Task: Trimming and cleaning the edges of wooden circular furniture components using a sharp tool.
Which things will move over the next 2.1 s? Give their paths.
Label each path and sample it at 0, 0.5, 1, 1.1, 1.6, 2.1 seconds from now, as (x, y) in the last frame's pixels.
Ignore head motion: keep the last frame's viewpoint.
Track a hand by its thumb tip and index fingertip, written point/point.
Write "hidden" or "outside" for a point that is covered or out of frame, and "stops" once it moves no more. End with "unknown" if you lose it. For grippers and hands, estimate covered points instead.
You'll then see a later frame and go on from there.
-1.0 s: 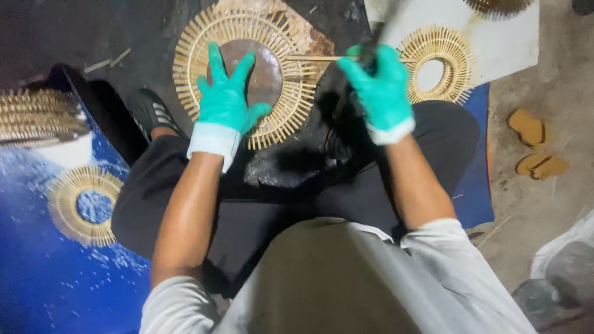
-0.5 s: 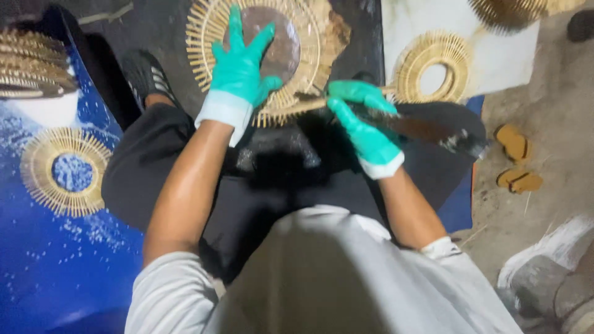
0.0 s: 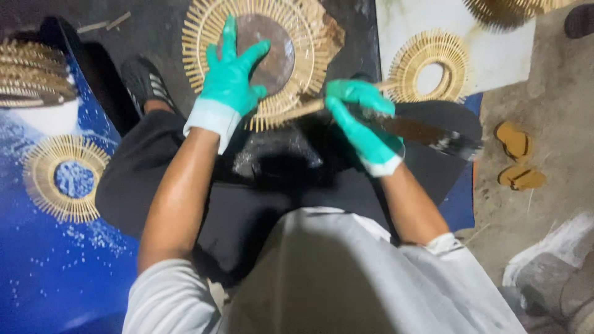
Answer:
broad dark machete: (408, 129) (409, 131) (414, 131) (404, 118) (401, 124) (362, 95)
thin bamboo stick: (322, 104) (325, 111) (326, 103) (326, 98) (329, 103) (354, 76)
left hand: (267, 93)/(266, 43) (269, 93)/(258, 39) (264, 91)/(255, 39) (262, 90)/(256, 39) (261, 96)/(259, 51) (268, 100)/(257, 52)
right hand: (334, 100)/(335, 89) (334, 105)/(336, 95) (334, 103)/(333, 92) (335, 101)/(335, 91) (337, 100)/(339, 89) (361, 75)/(360, 74)

